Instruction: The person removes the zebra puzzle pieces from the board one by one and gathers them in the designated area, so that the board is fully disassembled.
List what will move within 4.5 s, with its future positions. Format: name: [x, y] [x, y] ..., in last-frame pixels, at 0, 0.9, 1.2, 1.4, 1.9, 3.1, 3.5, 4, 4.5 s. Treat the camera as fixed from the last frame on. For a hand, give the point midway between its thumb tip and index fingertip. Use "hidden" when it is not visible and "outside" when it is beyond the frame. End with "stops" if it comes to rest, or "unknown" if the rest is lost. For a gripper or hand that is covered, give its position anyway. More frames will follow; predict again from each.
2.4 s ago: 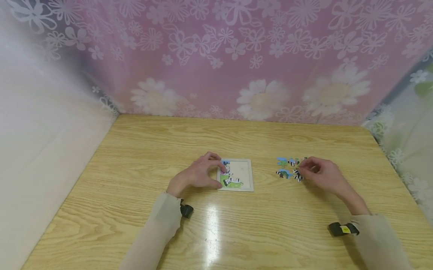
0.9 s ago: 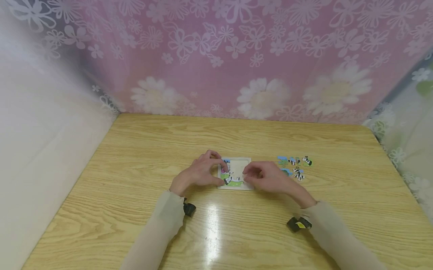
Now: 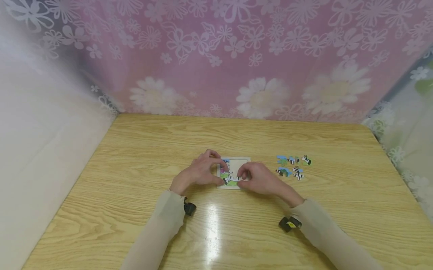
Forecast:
green and white zebra-legs puzzle piece: [233, 181] [235, 180] [244, 178] [251, 176] [268, 172] [312, 173] stops
left hand: [231, 177] [231, 177] [231, 177] [231, 177] [231, 177] [231, 177] [230, 171] [228, 165] [227, 165]
right hand: [243, 181] [245, 180] [253, 176] [260, 173] [276, 170] [321, 170] [320, 172] [318, 171] [296, 162]

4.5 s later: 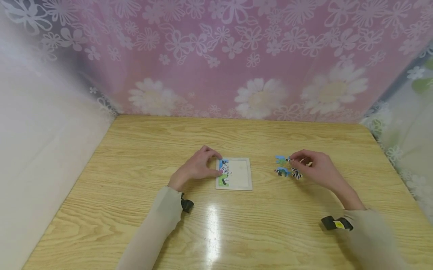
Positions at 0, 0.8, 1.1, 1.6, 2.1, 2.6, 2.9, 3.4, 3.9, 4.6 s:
blue zebra-ear corner puzzle piece: [223, 164] [223, 164] [223, 164] [223, 164] [222, 163] [222, 162] [222, 162] [222, 162] [227, 162] [250, 163]
right hand: [294, 162] [254, 160] [244, 162] [236, 166] [233, 166] [231, 166] [231, 165] [231, 165] [235, 162] [258, 164]

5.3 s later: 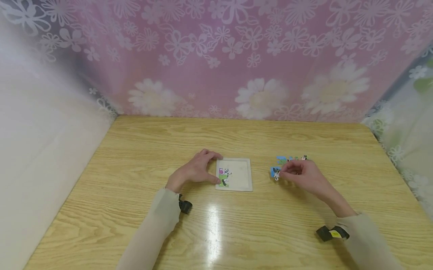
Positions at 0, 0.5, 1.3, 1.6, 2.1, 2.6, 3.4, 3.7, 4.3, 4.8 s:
blue zebra-ear corner puzzle piece: [275, 173] [285, 182] [285, 185] stops
right hand: [284, 174] [293, 183] [293, 185] [292, 182] [276, 173] [254, 169] [233, 171] [232, 172] [232, 170] [240, 168]

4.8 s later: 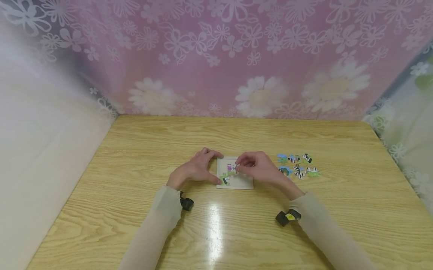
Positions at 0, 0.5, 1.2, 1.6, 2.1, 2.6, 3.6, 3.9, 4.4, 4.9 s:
pink zebra-muzzle puzzle piece: [232, 169] [255, 167] [279, 172] [291, 180] [301, 184] stops
right hand: [241, 167] [263, 165] [288, 170] [301, 176] [310, 180] [314, 182] [306, 177] [290, 171] [265, 169] [244, 172]

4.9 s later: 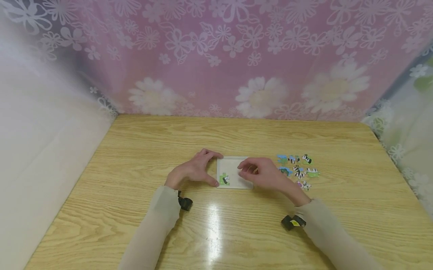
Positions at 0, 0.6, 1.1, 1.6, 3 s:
green zebra-hoof corner puzzle piece: [225, 179] [225, 179] [225, 179] [224, 179] [267, 171]
right hand: [244, 172] [235, 177] [234, 178] [234, 178] [275, 170]

